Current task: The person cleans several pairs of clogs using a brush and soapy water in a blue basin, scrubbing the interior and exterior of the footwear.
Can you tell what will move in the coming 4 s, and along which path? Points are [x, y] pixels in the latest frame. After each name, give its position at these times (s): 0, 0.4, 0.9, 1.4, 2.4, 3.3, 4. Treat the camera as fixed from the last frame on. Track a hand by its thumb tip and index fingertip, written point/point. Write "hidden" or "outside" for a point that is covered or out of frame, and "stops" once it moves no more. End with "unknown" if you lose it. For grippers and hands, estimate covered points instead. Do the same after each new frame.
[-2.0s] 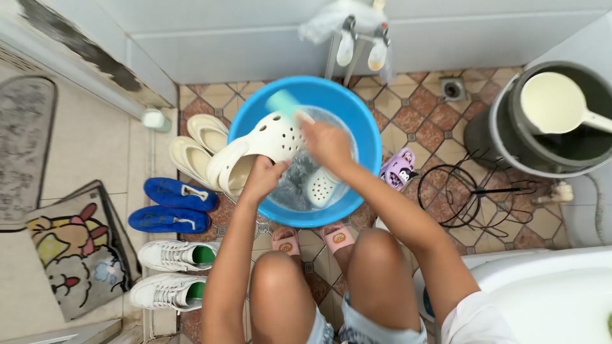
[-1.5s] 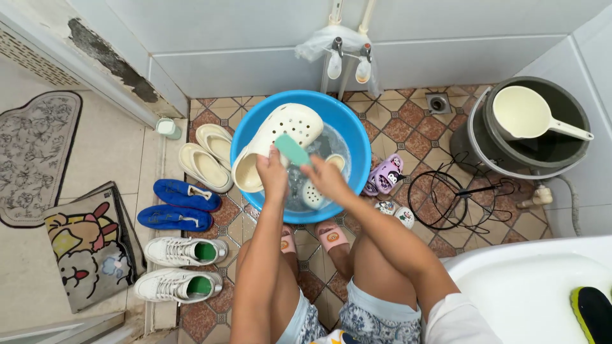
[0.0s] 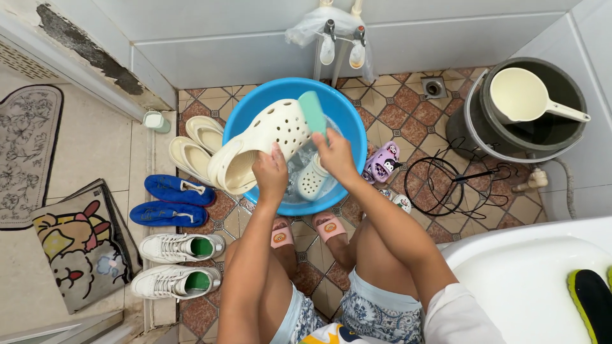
cream clog with holes: [260, 143] [276, 137] [280, 146] [271, 134] [266, 134] [273, 139] [272, 136]
mint green scrub brush: [314, 115] [292, 139] [300, 125] [276, 157] [281, 154] [288, 160] [288, 155]
left hand: [277, 146]/[275, 149] [256, 141]/[262, 135] [291, 151]/[300, 147] [230, 140]/[268, 124] [233, 147]/[262, 125] [253, 140]/[258, 134] [257, 144]/[261, 142]
right hand: [314, 134]/[319, 141] [299, 154]/[304, 148] [302, 143]/[311, 151] [282, 170]/[295, 172] [287, 170]/[290, 165] [294, 174]/[305, 160] [293, 169]/[301, 164]

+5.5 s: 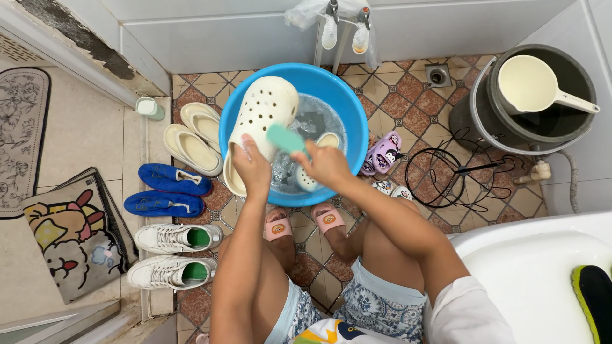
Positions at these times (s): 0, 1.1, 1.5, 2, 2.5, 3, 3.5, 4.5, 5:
cream clog with holes: [259, 126] [263, 139] [272, 150] [274, 139] [270, 146] [265, 137] [280, 149] [243, 145] [243, 169]
mint green scrub brush: [288, 140] [292, 141] [307, 116] [287, 154] [309, 118] [288, 149] [309, 119] [306, 111] [279, 148]
left hand: [246, 136]/[252, 135] [253, 136]/[257, 130] [267, 144]/[265, 141] [261, 139]/[261, 136] [257, 144]/[258, 141] [252, 139]/[259, 133] [266, 146]/[267, 140] [232, 140]/[232, 135] [245, 167]/[243, 162]
right hand: [293, 155]/[309, 153] [299, 153]/[315, 148] [307, 133]/[322, 135] [293, 169]/[309, 164] [310, 135]/[324, 139] [292, 164]/[306, 163] [309, 137]/[321, 143] [311, 126]/[315, 110] [285, 165]/[285, 155]

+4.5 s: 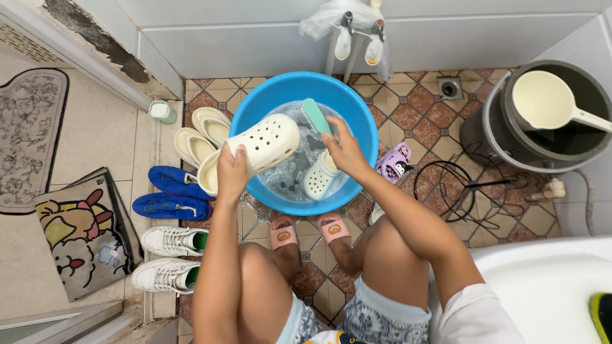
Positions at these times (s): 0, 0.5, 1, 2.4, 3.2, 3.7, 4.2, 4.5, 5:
cream clog with holes: [252, 151] [252, 173] [261, 174] [269, 187] [254, 181] [260, 182] [267, 186] [269, 186] [251, 179]
mint green scrub brush: [318, 118] [288, 153] [284, 170] [294, 161] [306, 169] [307, 166] [302, 167] [301, 167] [306, 170]
left hand: [241, 145]/[242, 140] [254, 171]/[252, 166] [270, 174]/[273, 173] [283, 191]/[283, 186] [269, 186]/[271, 184] [273, 188]/[275, 186] [288, 196]/[286, 188] [289, 195]/[288, 187] [266, 187]/[266, 183]
right hand: [322, 134]/[326, 117] [294, 170]/[294, 160] [289, 179]/[290, 166] [304, 173]/[302, 165] [315, 179]/[313, 169] [315, 177]/[313, 168] [313, 178]/[310, 168] [313, 178]/[310, 167] [317, 181]/[314, 170]

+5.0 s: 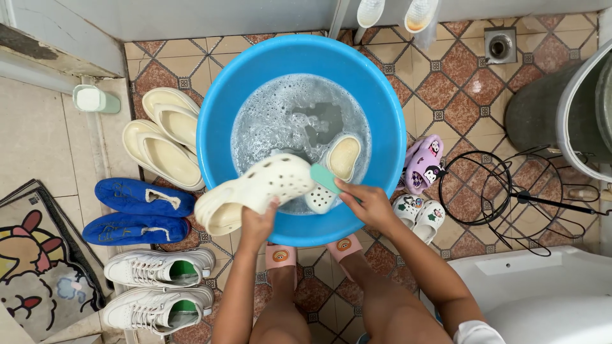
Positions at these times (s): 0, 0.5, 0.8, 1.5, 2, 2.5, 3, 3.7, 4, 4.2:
cream clog with holes: [254, 191] [271, 194] [263, 194] [246, 201] [245, 203] [245, 207] [247, 203] [249, 214] stops
mint green scrub brush: [326, 180] [331, 176] [326, 179] [287, 177] [276, 187] [266, 165] [252, 179] [282, 211] [271, 207] [262, 203]
left hand: [275, 201]/[274, 194] [283, 206]/[282, 193] [285, 213]/[282, 206] [254, 227]/[256, 213] [264, 216]/[240, 197] [266, 217]/[235, 192] [265, 217]/[226, 200] [253, 237]/[238, 202] stops
right hand: [341, 196]/[337, 180] [340, 197]/[336, 181] [337, 194]/[331, 180] [298, 196]/[293, 179] [289, 204]/[285, 186] [280, 182]/[274, 164] [268, 190]/[259, 177] [305, 216]/[293, 206] [265, 207]/[263, 202] [277, 199]/[280, 196]

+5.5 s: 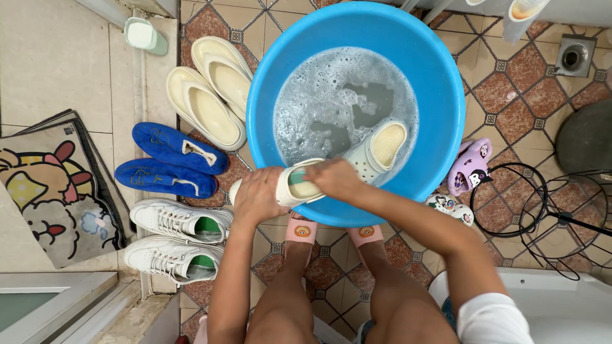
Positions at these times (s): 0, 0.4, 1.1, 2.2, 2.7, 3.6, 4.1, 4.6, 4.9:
cream clog with holes: [282, 186] [286, 185] [284, 186] [293, 181] [291, 184] [292, 186] [293, 196] [277, 180] [275, 182]
mint green scrub brush: [299, 177] [302, 182] [300, 179] [346, 141] [299, 162] [297, 168] [309, 151] [310, 170] [294, 178]
left hand: [289, 204]/[281, 169] [289, 206]/[281, 170] [289, 207]/[281, 169] [302, 200]/[283, 164] [308, 207]/[273, 158] [305, 200]/[280, 173] [297, 197]/[294, 171] [271, 189]/[270, 168] [272, 188]/[270, 166]
right hand: [307, 180]/[317, 174] [325, 185]/[325, 182] [305, 181]/[316, 177] [342, 160]/[346, 163] [302, 189]/[305, 187] [311, 181]/[305, 169] [319, 185]/[314, 147] [317, 187]/[317, 166] [310, 183]/[302, 169]

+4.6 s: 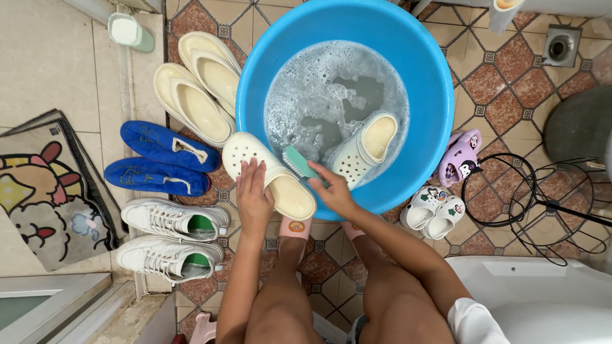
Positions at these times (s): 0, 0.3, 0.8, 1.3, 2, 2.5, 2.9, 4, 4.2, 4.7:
mint green scrub brush: [302, 165] [286, 174] [297, 171] [298, 170] [313, 179] [305, 173] [307, 173] [305, 173] [294, 171] [310, 177]
right hand: [310, 182]/[309, 161] [303, 179]/[295, 165] [309, 174]/[302, 160] [310, 174]/[303, 159] [324, 186]/[318, 170] [316, 180]/[310, 164] [315, 181]/[310, 165] [316, 182]/[311, 165] [308, 180]/[302, 163] [319, 185]/[315, 168]

